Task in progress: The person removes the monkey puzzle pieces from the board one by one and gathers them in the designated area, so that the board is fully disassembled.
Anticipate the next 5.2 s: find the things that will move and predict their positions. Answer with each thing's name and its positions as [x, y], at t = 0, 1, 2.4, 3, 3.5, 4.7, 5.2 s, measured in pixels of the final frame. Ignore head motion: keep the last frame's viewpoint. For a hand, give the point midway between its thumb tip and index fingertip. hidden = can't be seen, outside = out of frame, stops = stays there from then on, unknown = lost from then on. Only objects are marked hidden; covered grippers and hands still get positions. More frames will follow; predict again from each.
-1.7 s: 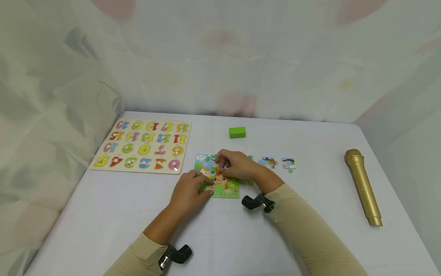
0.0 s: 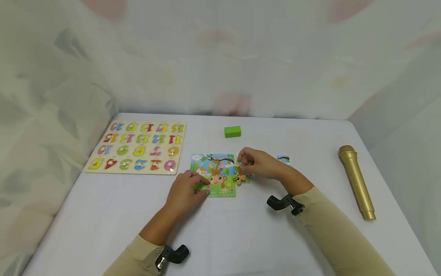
jigsaw piece with monkey face and body: [240, 178] [263, 179] stops
left hand: [203, 188] [203, 189] [203, 189] [203, 189] [208, 189] [216, 191] [216, 191]
right hand: [236, 166] [260, 170] [262, 174] [255, 171] [241, 169] [217, 171] [217, 173]

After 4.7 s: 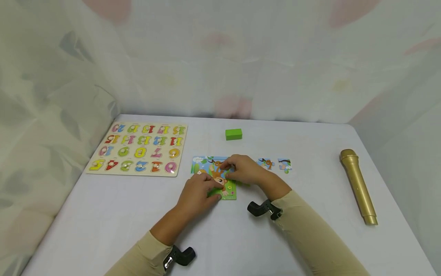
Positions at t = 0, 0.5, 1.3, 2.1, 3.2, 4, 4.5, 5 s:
jigsaw piece with monkey eye and blue sky: [227, 179] [226, 178] [225, 176] [225, 176] [253, 176] [279, 181] [284, 181] [283, 181]
right hand: [218, 173] [218, 176] [219, 175] [218, 172] [249, 172] [274, 179] [279, 179] [279, 180]

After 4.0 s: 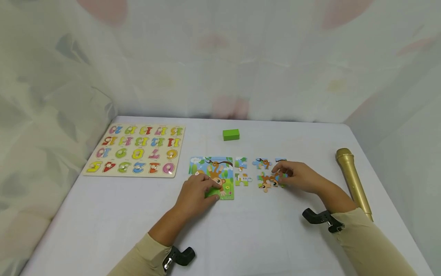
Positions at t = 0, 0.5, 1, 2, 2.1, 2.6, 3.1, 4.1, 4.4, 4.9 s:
left hand: [215, 194] [214, 194] [214, 194] [196, 190] [195, 191] [188, 191] stops
right hand: [271, 178] [276, 179] [276, 180] [253, 179] [248, 178] [225, 178] [202, 178] [195, 185] stops

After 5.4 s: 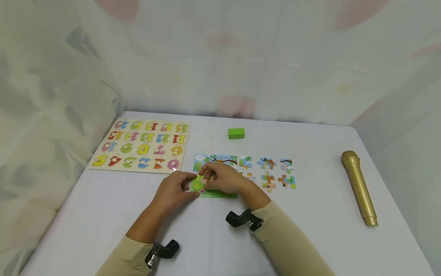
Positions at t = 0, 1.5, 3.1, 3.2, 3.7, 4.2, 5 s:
green corner jigsaw piece with yellow and pink flowers: [197, 186] [216, 183] [248, 199] stops
right hand: [197, 181] [213, 176] [243, 193] [243, 193] [243, 194] [242, 190] [211, 183]

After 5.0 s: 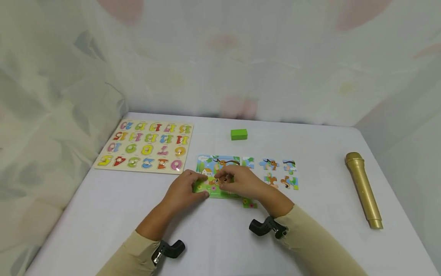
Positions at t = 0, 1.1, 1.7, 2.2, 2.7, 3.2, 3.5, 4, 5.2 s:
green edge jigsaw piece with monkey chin and pink flower: [216, 190] [217, 189] [218, 188] [217, 189] [218, 185] [233, 185] [246, 188] [265, 198] [271, 203]
right hand: [213, 183] [215, 186] [211, 184] [211, 185] [213, 180] [228, 179] [241, 182] [262, 193] [268, 200]

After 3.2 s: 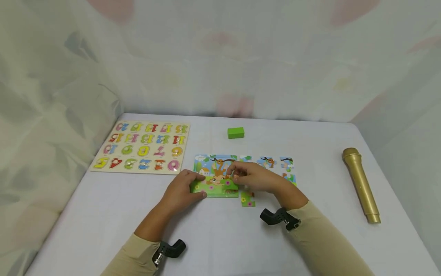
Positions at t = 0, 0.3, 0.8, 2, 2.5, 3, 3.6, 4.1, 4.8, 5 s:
green edge jigsaw piece with monkey chin and pink flower: [230, 184] [243, 187] [263, 196] [269, 200] stops
left hand: [199, 187] [199, 187] [199, 187] [199, 188] [200, 187] [211, 187] [216, 188] stops
right hand: [226, 178] [239, 181] [260, 191] [266, 198] [268, 195] [249, 184] [226, 180] stops

